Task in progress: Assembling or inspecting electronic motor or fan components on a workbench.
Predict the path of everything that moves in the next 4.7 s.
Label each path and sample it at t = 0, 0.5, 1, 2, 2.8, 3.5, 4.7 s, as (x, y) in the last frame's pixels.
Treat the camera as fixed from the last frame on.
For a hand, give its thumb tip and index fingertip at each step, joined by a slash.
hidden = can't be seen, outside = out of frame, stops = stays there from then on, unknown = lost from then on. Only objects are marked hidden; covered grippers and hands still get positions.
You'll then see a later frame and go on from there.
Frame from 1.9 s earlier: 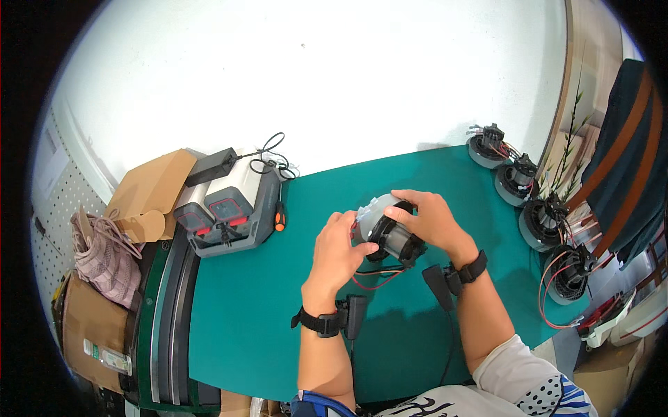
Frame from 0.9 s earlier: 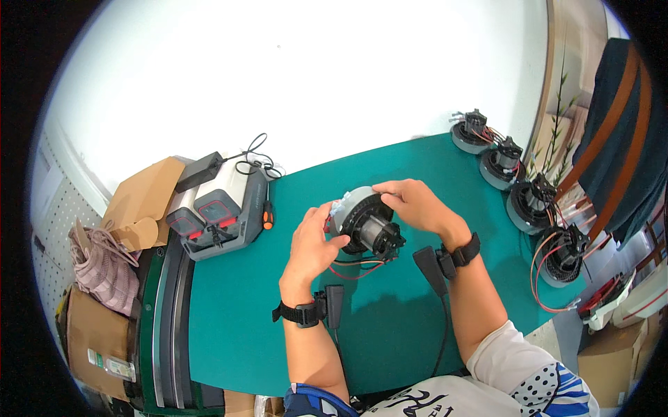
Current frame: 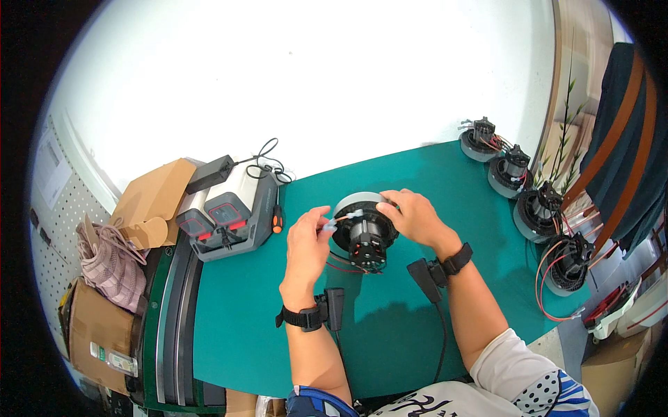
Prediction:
vacuum motor with silver fan housing and wires: (363, 227) (361, 224) (360, 219) (345, 228) (346, 223) (353, 244) (378, 250)
left hand: (331, 230)/(327, 211) (332, 219)/(333, 201) (378, 250)/(355, 202) (329, 250)/(327, 206) (333, 224)/(317, 205) (325, 211)/(320, 208) (374, 259)/(356, 218)
right hand: (381, 206)/(384, 198) (374, 207)/(386, 207) (364, 214)/(382, 210) (364, 230)/(358, 197) (360, 224)/(367, 208) (366, 213)/(369, 216) (376, 237)/(377, 211)

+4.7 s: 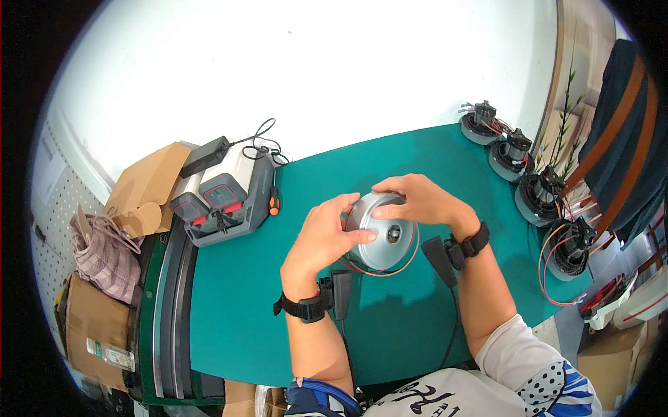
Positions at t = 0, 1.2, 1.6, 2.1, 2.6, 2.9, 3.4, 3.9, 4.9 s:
small clear-handled screwdriver: hidden (443, 208) (455, 176) (411, 199) (408, 194) (402, 199) stops
left hand: (377, 239)/(357, 197) (384, 223)/(361, 203) (383, 227)/(360, 204) (376, 226)/(357, 202) (378, 226)/(356, 203) stops
right hand: (378, 216)/(378, 190) (450, 228)/(461, 211) (457, 184)/(459, 176) (409, 202)/(413, 200) (400, 198)/(412, 200) (398, 205)/(407, 202) (393, 204)/(405, 202) (395, 201)/(406, 199) (399, 196)/(407, 197)

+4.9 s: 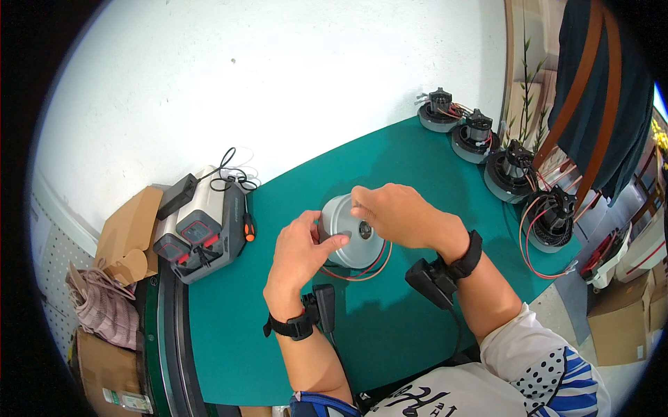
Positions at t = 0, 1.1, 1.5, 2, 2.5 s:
vacuum motor with silver fan housing and wires: (351, 231) (350, 238) (349, 240) (349, 258) (358, 268)
small clear-handled screwdriver: (356, 205) (403, 198) (415, 196) stops
left hand: (348, 240)/(323, 221) (344, 257)/(316, 240) (343, 262)/(314, 244) (355, 296)/(326, 274) (338, 302)/(346, 285)
right hand: (359, 204)/(368, 203) (387, 214)/(394, 207) (375, 221)/(383, 218) (365, 211)/(362, 217) (360, 208)/(356, 209)

